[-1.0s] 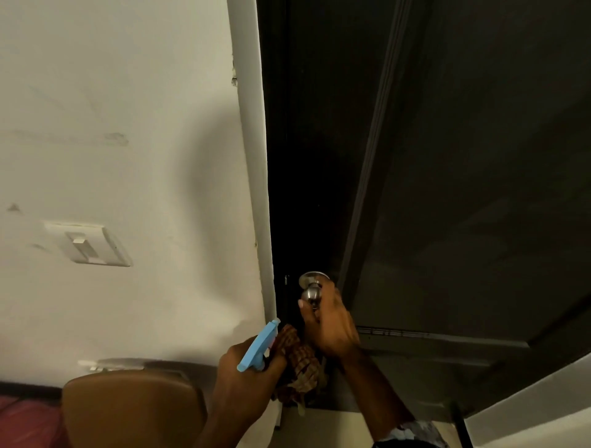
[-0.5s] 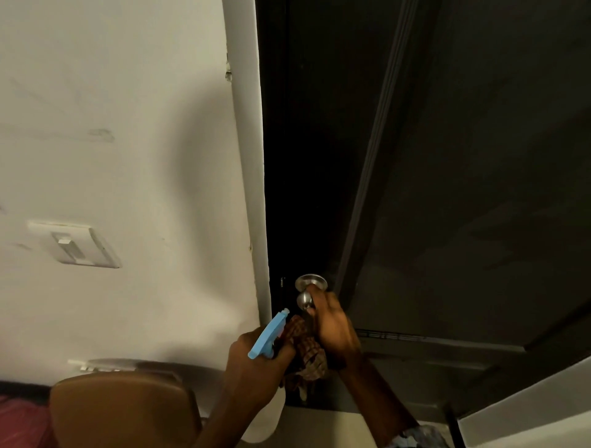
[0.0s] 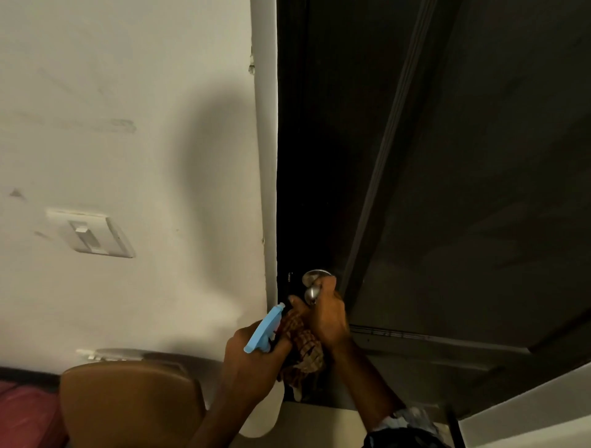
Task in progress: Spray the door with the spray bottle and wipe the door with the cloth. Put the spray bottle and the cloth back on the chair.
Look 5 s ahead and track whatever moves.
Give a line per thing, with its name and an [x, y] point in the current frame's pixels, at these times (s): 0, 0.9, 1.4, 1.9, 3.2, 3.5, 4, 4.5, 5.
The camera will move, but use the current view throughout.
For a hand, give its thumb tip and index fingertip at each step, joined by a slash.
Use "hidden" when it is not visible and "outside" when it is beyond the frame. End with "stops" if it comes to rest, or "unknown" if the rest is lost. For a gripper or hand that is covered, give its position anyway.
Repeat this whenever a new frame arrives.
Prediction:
spray bottle with blue trigger head: [263, 358] [254, 367] [248, 355] [266, 328] [264, 356] [267, 360] [275, 383] outside outside
brown checkered cloth: [301, 351] [293, 359] [288, 352] [303, 320] [305, 352] [309, 355] [310, 371] outside outside
dark panelled door with silver knob: [434, 201] [433, 215] [419, 206] [423, 207] [431, 208] stops
left hand: [287, 336]/[281, 338] [280, 345]/[273, 348] [275, 338]/[269, 341] [289, 310]/[283, 310] [289, 335]/[280, 334] [292, 339]/[285, 339] [301, 358]/[295, 358] outside outside
right hand: [294, 297]/[313, 281] [316, 311]/[319, 311] [312, 287]/[311, 285] [320, 274]/[325, 283] [310, 298]/[312, 281] [319, 306]/[330, 288] [320, 358]/[312, 346] [330, 447]/[321, 438] outside

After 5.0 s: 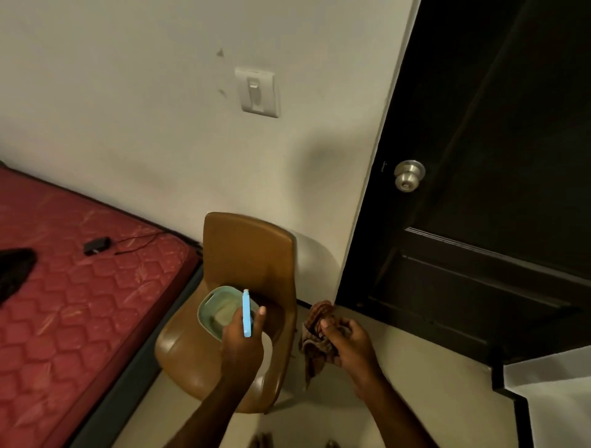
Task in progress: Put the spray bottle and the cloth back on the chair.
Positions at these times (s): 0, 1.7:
spray bottle with blue trigger head: [252, 333] [217, 304]
brown checkered cloth: [319, 336] [234, 321]
left hand: [263, 310]/[261, 325] [217, 299]/[217, 296]
right hand: [321, 325]/[328, 322] [227, 322]/[232, 318]

